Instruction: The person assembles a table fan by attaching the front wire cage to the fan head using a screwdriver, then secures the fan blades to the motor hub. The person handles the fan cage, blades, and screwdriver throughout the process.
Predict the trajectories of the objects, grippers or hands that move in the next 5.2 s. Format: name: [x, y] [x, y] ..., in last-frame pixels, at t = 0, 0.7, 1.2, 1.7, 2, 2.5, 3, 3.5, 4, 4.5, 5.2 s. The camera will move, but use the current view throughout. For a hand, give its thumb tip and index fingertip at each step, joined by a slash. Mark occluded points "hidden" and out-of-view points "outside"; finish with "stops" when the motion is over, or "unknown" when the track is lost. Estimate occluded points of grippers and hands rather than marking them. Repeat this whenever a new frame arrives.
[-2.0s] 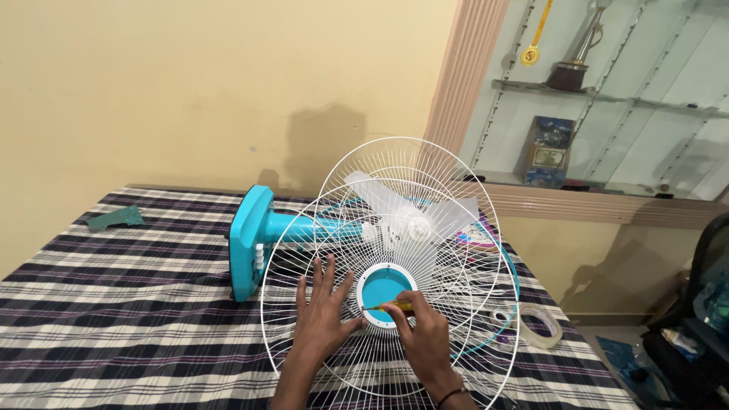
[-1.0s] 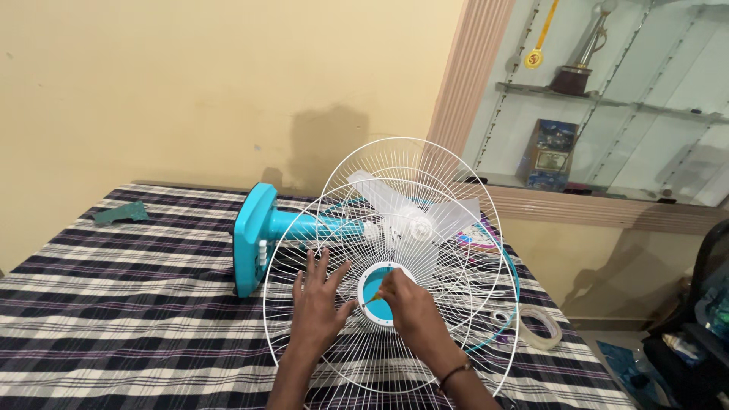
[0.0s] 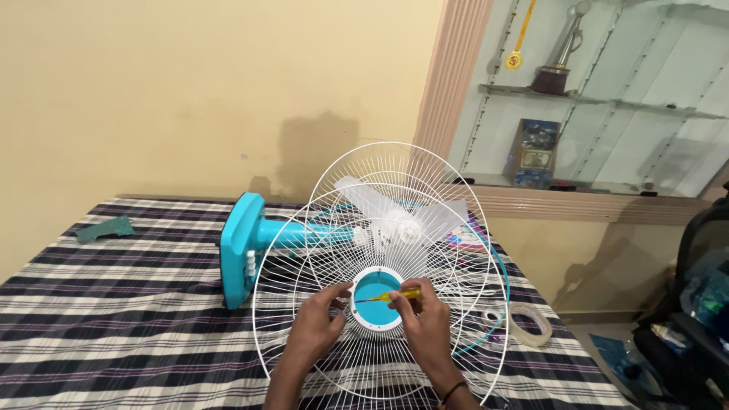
yellow screwdriver: [391, 296] [386, 305] [382, 307] [376, 302] [366, 303] [393, 304] [389, 305] [384, 305] [365, 303] [395, 294] [392, 305]
right hand: [395, 293]/[398, 290] [389, 299]/[395, 298] [381, 303]/[390, 300] [370, 300]/[383, 295] [366, 305]/[367, 298] [394, 296]/[401, 298] [389, 299]/[396, 297] [381, 303]/[390, 297] [364, 299]/[370, 289] [400, 292]/[411, 266] [391, 296]/[403, 299]

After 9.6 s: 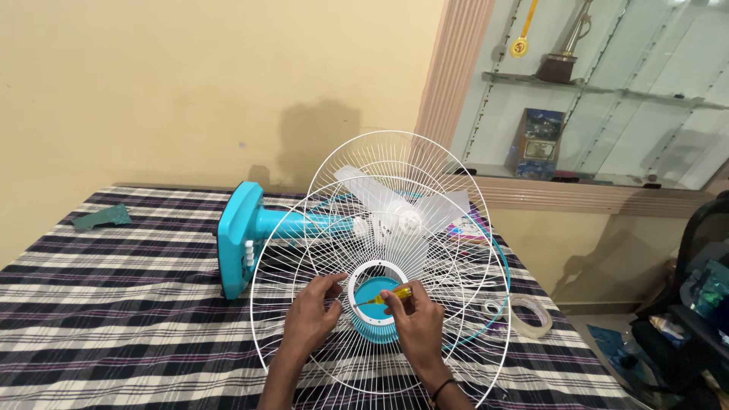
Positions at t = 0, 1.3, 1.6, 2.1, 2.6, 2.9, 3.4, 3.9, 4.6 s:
left hand: [338, 304]/[343, 278] [337, 305]/[343, 280] [338, 306]/[343, 280] [338, 302]/[343, 275] [323, 284]/[326, 255] [334, 298]/[335, 267] [340, 313]/[341, 278] [270, 267]/[249, 237] [277, 296]/[326, 292]
right hand: [385, 291]/[391, 294] [393, 284]/[396, 285] [391, 286]/[395, 292] [387, 290]/[395, 294] [373, 288]/[377, 279] [375, 300]/[372, 286] [386, 296]/[384, 288] [389, 296]/[392, 294] [404, 291]/[400, 294]

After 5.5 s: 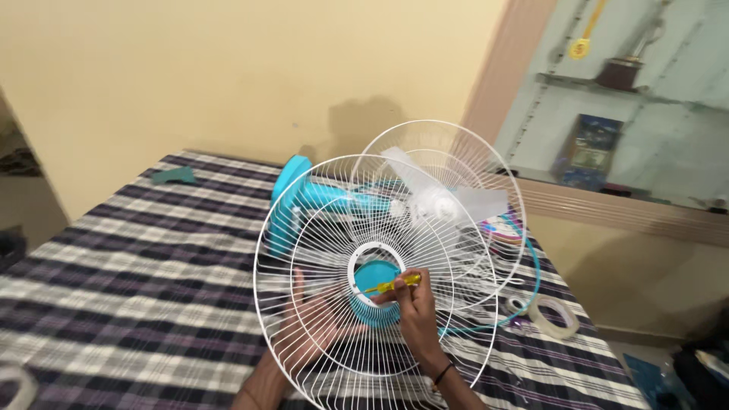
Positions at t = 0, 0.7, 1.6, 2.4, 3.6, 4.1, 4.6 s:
yellow screwdriver: [391, 285] [296, 307] [281, 301] [290, 317] [411, 273] [444, 278] [437, 282]
white wire front fan cage: [376, 274] [304, 302] [276, 320] hidden hidden hidden hidden
round turquoise centre cap: [377, 292] [299, 308] [273, 333] hidden hidden hidden hidden
left hand: [294, 272]/[354, 278] [192, 304]/[266, 294] [122, 336]/[229, 300] unknown
right hand: [403, 277]/[397, 279] [300, 302]/[301, 301] [289, 290]/[286, 293] [301, 307]/[298, 308] [426, 273]/[427, 272] [456, 279]/[455, 281] [446, 284]/[447, 283]

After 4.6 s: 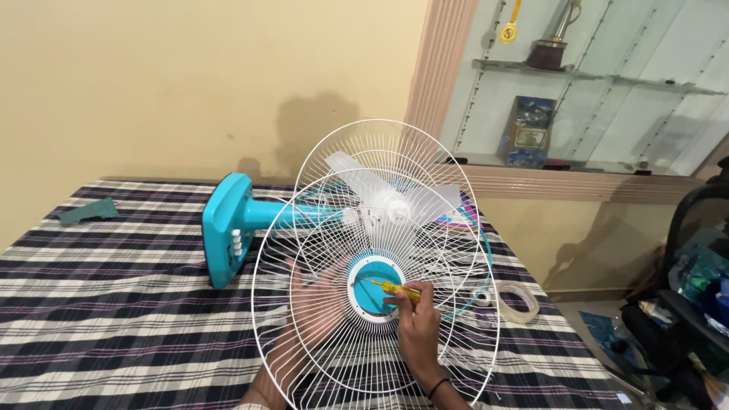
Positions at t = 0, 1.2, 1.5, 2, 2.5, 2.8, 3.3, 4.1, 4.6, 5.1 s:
yellow screwdriver: [392, 288] [402, 291] [397, 292] [393, 294] [393, 281] [390, 281] [384, 282] [384, 282] [371, 274] [365, 279]
right hand: [401, 289]/[402, 287] [411, 289]/[413, 287] [405, 291]/[406, 291] [401, 295]/[403, 293] [397, 283]/[402, 280] [394, 282]/[398, 276] [387, 282]/[393, 277] [387, 283]/[392, 277] [367, 277]/[374, 268] [370, 285]/[361, 274]

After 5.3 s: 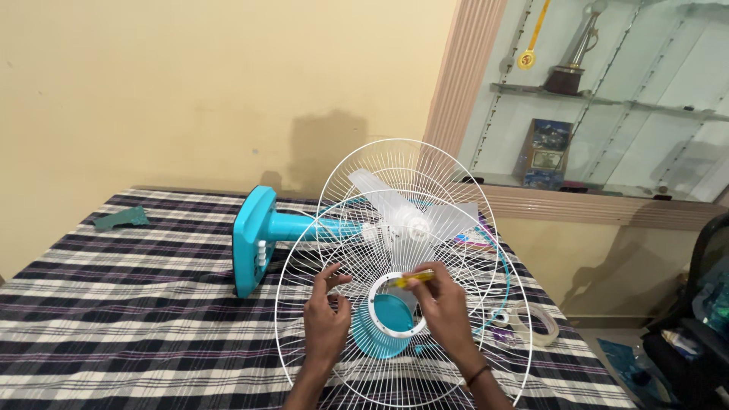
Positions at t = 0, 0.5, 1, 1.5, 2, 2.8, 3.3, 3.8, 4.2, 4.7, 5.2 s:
yellow screwdriver: [409, 280] [405, 293] [403, 293] [383, 292] [438, 274] [409, 296] [401, 293] [410, 301] [459, 325] [446, 334] [516, 332]
left hand: [343, 300]/[336, 266] [342, 303]/[336, 268] [341, 304]/[335, 269] [342, 301]/[336, 268] [342, 303]/[335, 268] [343, 303]/[337, 267] [343, 303]/[338, 268] [346, 303]/[343, 269] [360, 308]/[358, 278] [400, 305]/[397, 273] [424, 339]/[405, 285]
right hand: [412, 277]/[411, 273] [408, 288]/[413, 294] [406, 289]/[412, 294] [381, 296]/[385, 286] [445, 274]/[444, 271] [411, 291]/[414, 296] [402, 293]/[404, 291] [415, 307]/[416, 294] [461, 330]/[464, 329] [446, 338]/[451, 341] [519, 344]/[523, 347]

